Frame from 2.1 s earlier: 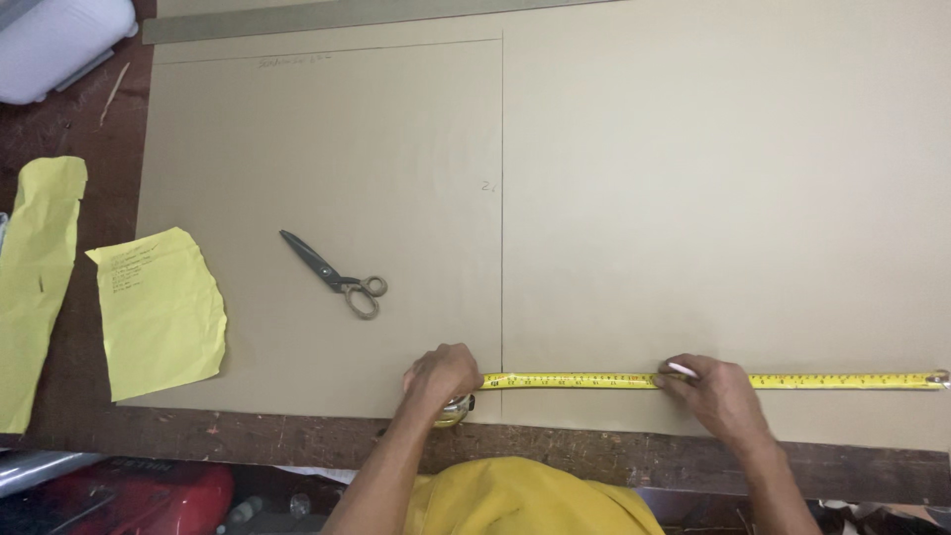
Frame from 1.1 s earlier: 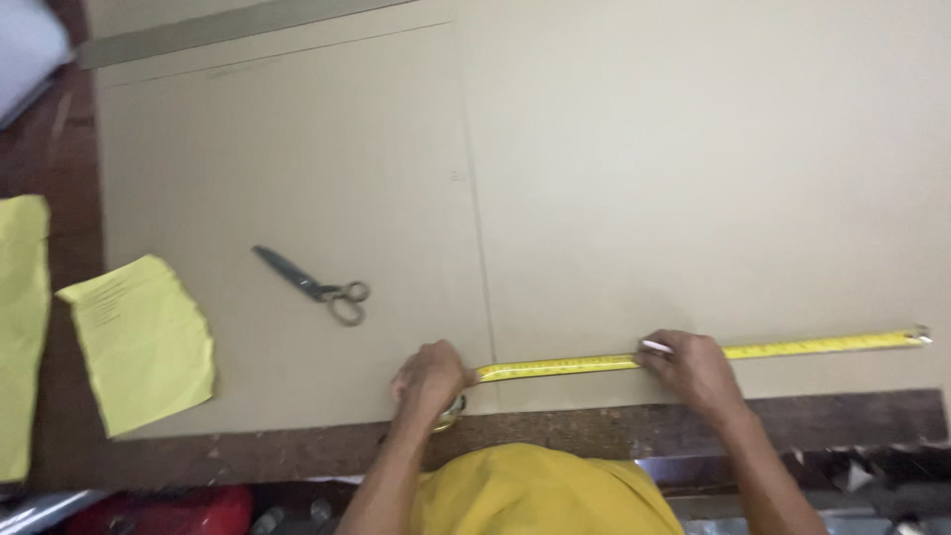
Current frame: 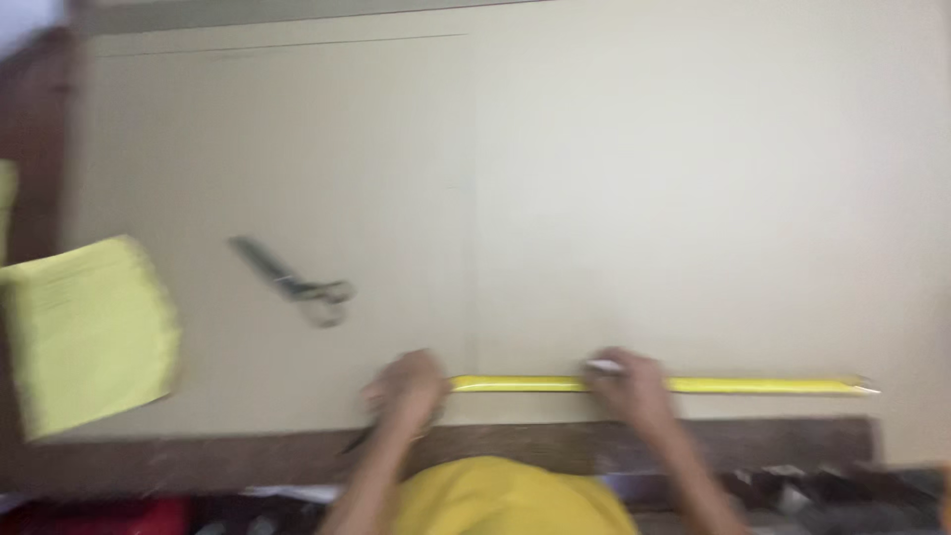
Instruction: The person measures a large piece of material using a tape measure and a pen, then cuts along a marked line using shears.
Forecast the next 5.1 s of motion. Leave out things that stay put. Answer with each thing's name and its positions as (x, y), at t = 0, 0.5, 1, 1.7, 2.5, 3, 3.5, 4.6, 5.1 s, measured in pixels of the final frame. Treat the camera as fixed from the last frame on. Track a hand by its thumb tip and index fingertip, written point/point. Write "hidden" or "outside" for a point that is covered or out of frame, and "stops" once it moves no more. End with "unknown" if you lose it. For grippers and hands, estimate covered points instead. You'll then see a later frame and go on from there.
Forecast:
chrome tape measure with yellow blade: (431, 407) (433, 421) (439, 424) (438, 424) (437, 426) (435, 428) (425, 424) (412, 405) (404, 402)
pale pink pen: (605, 366) (534, 379) (543, 375) (542, 376) (540, 378) (539, 378) (542, 383) hidden hidden
left hand: (434, 390)/(423, 390) (461, 388)/(439, 394) (468, 390)/(443, 395) (459, 397)/(440, 390) (460, 401)/(439, 396) (456, 405)/(437, 398) (449, 411)/(435, 399) (458, 391)/(450, 387) (455, 385)/(446, 384)
right hand: (586, 376)/(595, 365) (526, 396)/(539, 380) (528, 387)/(547, 379) (523, 390)/(541, 382) (521, 393)/(542, 386) (521, 395)/(541, 385) (522, 396)/(539, 385) (392, 426)/(393, 411) (388, 410)/(385, 404)

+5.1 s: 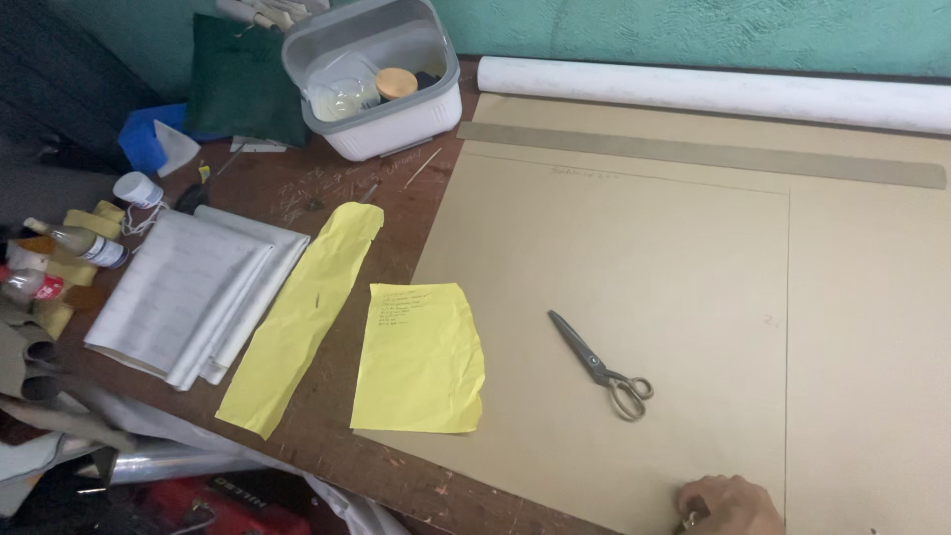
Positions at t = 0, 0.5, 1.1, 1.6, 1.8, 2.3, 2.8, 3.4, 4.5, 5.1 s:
chrome tape measure with yellow blade: (694, 516) (700, 523) (702, 523) outside outside outside outside outside (715, 522) outside
left hand: (755, 522)/(732, 516) outside/(744, 532) outside (762, 533)/(746, 524) outside/(743, 533) outside/(739, 534) outside/(738, 525) outside/(742, 531) (756, 533)/(740, 519) outside/(746, 524)
right hand: (696, 518)/(686, 509) outside/(709, 520) outside outside outside outside outside outside outside/(867, 532) outside

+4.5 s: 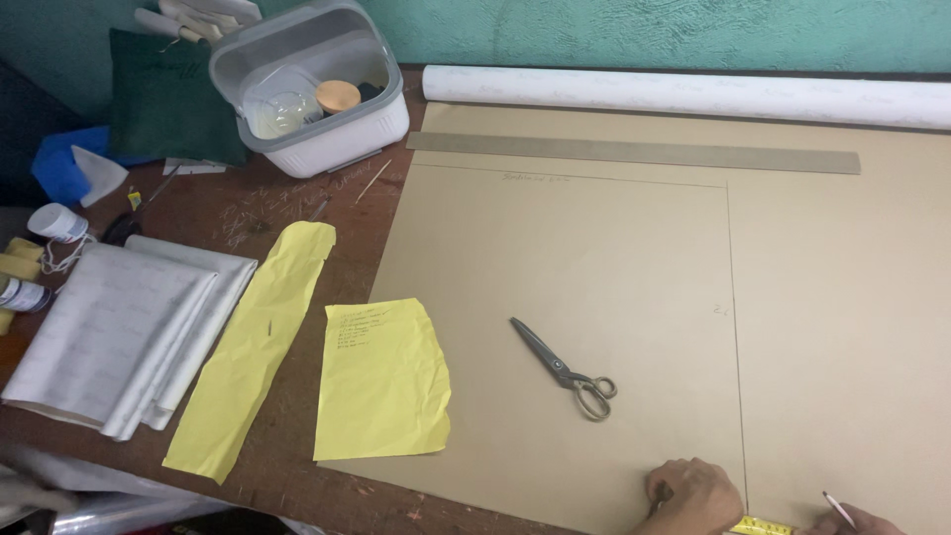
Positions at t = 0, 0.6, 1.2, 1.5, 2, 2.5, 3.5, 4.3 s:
chrome tape measure with yellow blade: (676, 508) outside (684, 507) outside outside outside outside outside
pale pink pen: (841, 511) (844, 509) (846, 508) (852, 511) (855, 523) (841, 523) outside (908, 453)
left hand: (712, 514)/(697, 502) (715, 522)/(703, 506) (719, 517)/(704, 505) (728, 508)/(714, 505) (743, 532)/(725, 518) outside/(733, 532) outside outside/(890, 474)
right hand: (798, 510)/(806, 499) outside (787, 500)/(810, 496) (820, 531)/(845, 516) outside outside outside (948, 470)/(940, 449)

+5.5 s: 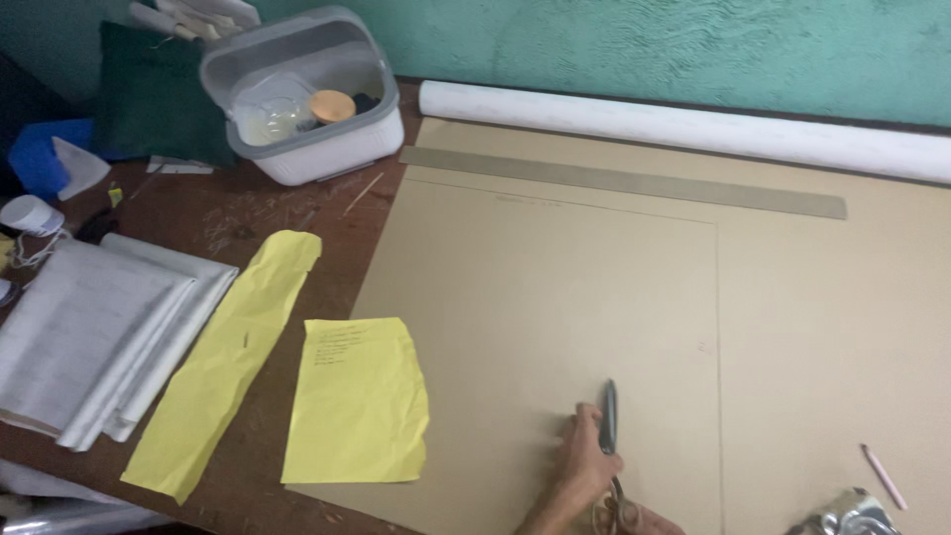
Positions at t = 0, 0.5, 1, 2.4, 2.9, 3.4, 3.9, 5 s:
large metal shears: (609, 458) (514, 419) (513, 414) outside outside outside outside outside
yellow paper with handwritten notes: (357, 403) (357, 403) (345, 318) (429, 342) hidden hidden hidden hidden
left hand: (614, 465)/(593, 419) (485, 392)/(471, 375) (381, 331)/(366, 306) outside/(919, 534) outside outside outside outside
right hand: (630, 490)/(609, 494) (516, 451)/(506, 453) (511, 463)/(511, 457) outside outside outside outside outside

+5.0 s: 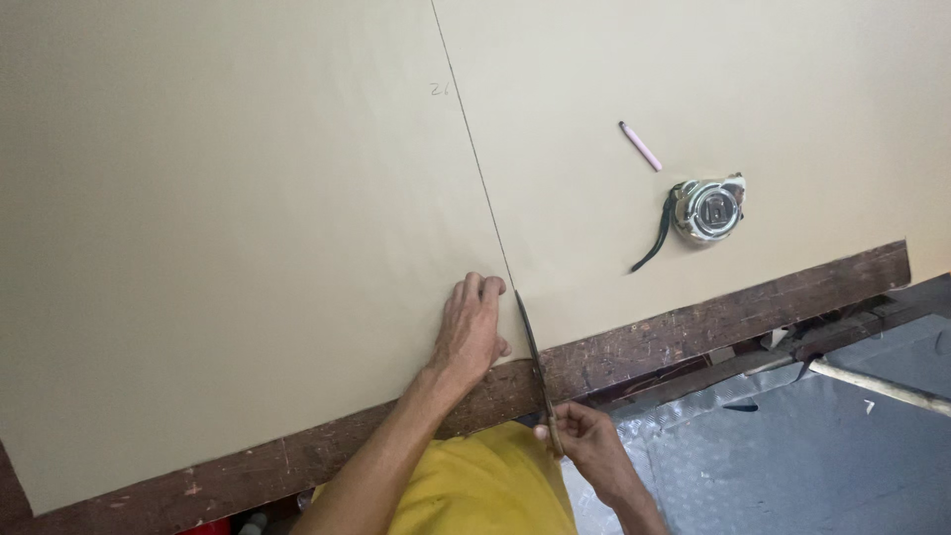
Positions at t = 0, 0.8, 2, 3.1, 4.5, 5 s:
large metal shears: (538, 367) (527, 325) (500, 208) (452, 89) (431, 11) outside
left hand: (506, 350)/(499, 288) (503, 339)/(500, 288) (496, 315)/(488, 270) (483, 314)/(477, 278) (404, 47)/(374, 4) (407, 49)/(379, 4)
right hand: (537, 430)/(541, 429) (525, 386)/(531, 384) (496, 263)/(502, 268) (446, 140)/(457, 154) (431, 61)/(438, 77) (416, 9)/(427, 28)

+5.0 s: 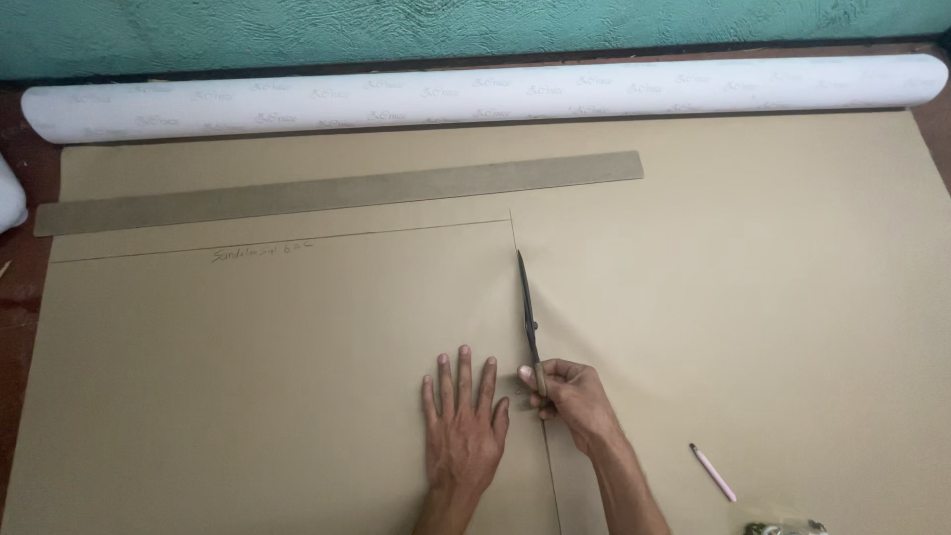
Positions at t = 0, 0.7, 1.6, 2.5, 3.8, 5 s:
large metal shears: (530, 324) (524, 276) (526, 266) (568, 230) (556, 194) (521, 204)
right hand: (522, 370)/(528, 381) (515, 317)/(520, 330) (516, 305)/(523, 320) (608, 252)/(606, 250) (606, 201)/(608, 199) (571, 212)/(574, 210)

